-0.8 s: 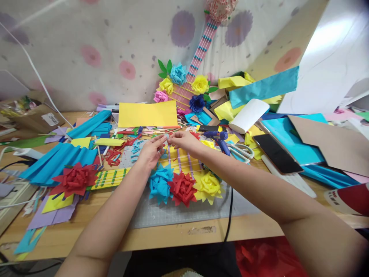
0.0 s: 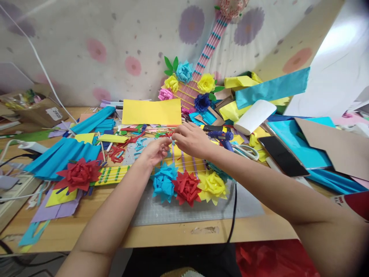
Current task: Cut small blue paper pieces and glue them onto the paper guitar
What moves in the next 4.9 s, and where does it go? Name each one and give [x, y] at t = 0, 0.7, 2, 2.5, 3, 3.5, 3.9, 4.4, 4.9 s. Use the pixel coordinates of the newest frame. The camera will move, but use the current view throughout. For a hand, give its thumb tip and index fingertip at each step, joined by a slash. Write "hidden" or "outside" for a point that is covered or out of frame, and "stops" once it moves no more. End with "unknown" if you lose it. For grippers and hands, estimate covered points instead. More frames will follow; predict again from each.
left hand: [172, 140]/[169, 140] [163, 136]/[158, 136] [168, 149]/[167, 140] [169, 149]/[169, 141] [168, 150]/[171, 142] [167, 149]/[171, 142] [167, 148]/[171, 142] [165, 147]/[170, 142] [155, 141]/[156, 137]
right hand: [176, 139]/[175, 140] [177, 143]/[178, 142] [177, 142]/[176, 142] [176, 142]/[176, 142] [176, 141]/[176, 140] [181, 145]/[179, 147] [180, 143]/[176, 145] [181, 141]/[176, 141] [207, 123]/[210, 126]

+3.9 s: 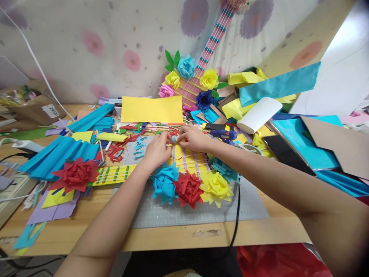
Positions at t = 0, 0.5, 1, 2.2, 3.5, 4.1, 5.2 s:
blue hot glue gun: [225, 134] [225, 134] [225, 134] [226, 135] [207, 134] [201, 137] [246, 117]
small blue paper piece: hidden hidden hidden [169, 149] [173, 143] stops
left hand: [167, 147]/[171, 141] [166, 147]/[171, 141] [155, 140]/[156, 136] [167, 153]/[166, 154] [172, 147]/[166, 136] [173, 146]/[166, 136] [171, 145]/[163, 137]
right hand: [181, 142]/[177, 144] [182, 140]/[176, 140] [210, 121]/[213, 124] [228, 141]/[230, 143] [203, 142]/[202, 140] [197, 146]/[196, 141] [233, 123]/[228, 128]

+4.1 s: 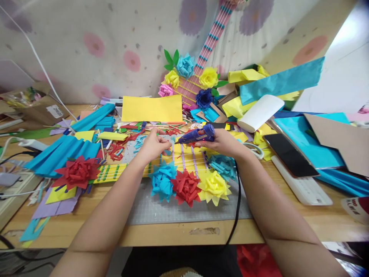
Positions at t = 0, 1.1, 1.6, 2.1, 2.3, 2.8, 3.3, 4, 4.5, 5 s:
blue hot glue gun: [199, 135] [244, 114] [227, 132] [225, 134] stops
right hand: [195, 144]/[195, 140] [231, 121]/[227, 126] [220, 137]/[225, 140] [222, 136]/[229, 133] [217, 131]/[225, 125] [169, 147]/[169, 143] [171, 145]/[172, 146] [175, 140]/[174, 141] [175, 138]/[175, 140] [177, 138]/[174, 135]

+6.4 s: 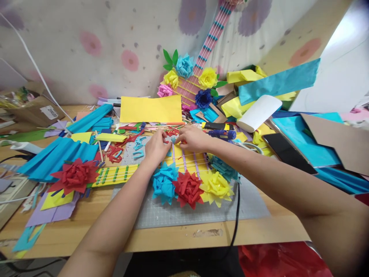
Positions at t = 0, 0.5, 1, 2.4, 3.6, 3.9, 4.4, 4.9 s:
small blue paper piece: hidden [166, 147] [167, 148] [167, 148] [166, 145] [170, 140] [173, 140] [173, 141]
left hand: [169, 142]/[166, 138] [164, 140]/[161, 135] [163, 155]/[164, 151] [164, 152]/[165, 154] [167, 148]/[168, 143] [174, 143]/[169, 141] stops
right hand: [180, 144]/[175, 144] [193, 135]/[191, 136] [228, 123]/[239, 127] [186, 141]/[193, 147] [170, 146]/[170, 147] [170, 142]/[173, 144] [181, 133]/[182, 136] [222, 140]/[225, 138]

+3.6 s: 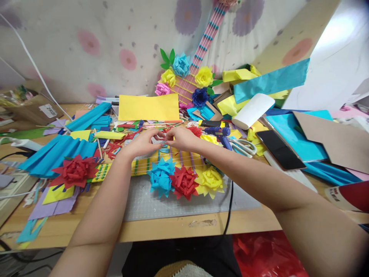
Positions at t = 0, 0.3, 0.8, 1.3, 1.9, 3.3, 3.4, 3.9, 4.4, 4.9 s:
blue hot glue gun: [219, 132] [219, 132] [219, 132] [221, 131] [223, 116] [194, 134] [194, 134] [211, 122] [222, 134] [222, 133]
small blue paper piece: [163, 142] [167, 137] [170, 137] [169, 138] [170, 138] [171, 139] [171, 138] [170, 138] [165, 135] [168, 137]
left hand: [164, 144]/[165, 140] [170, 139]/[166, 138] [170, 137]/[168, 138] [170, 139]/[166, 137] [172, 140]/[167, 139] [171, 142]/[168, 140] [172, 142]/[169, 140] [169, 141]/[167, 139] [167, 134]/[162, 132] [169, 141]/[163, 128]
right hand: [167, 142]/[167, 143] [167, 139]/[170, 141] [177, 130]/[178, 133] [217, 137]/[220, 135] [215, 124]/[214, 124] [189, 142]/[187, 136] [189, 141]/[186, 136] [203, 129]/[203, 127] [215, 138]/[219, 142] [204, 126]/[210, 119]

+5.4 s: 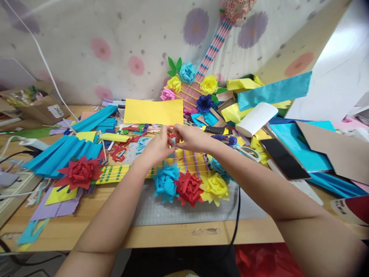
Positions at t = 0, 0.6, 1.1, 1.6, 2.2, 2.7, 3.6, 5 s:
small blue paper piece: [174, 142] [174, 143] [175, 141] [175, 139] [175, 141] [185, 139] [182, 141] [180, 145]
left hand: [175, 148]/[173, 134] [174, 148]/[173, 134] [174, 144]/[167, 132] [172, 141]/[168, 130] [171, 142]/[169, 140] [180, 145]/[182, 141] [178, 146]/[180, 146] [172, 138]/[171, 138]
right hand: [178, 144]/[178, 139] [180, 145]/[177, 139] [177, 142]/[177, 137] [180, 141]/[177, 140] [187, 138]/[185, 135] [189, 139]/[187, 134] [185, 143]/[184, 139] [187, 146]/[184, 138]

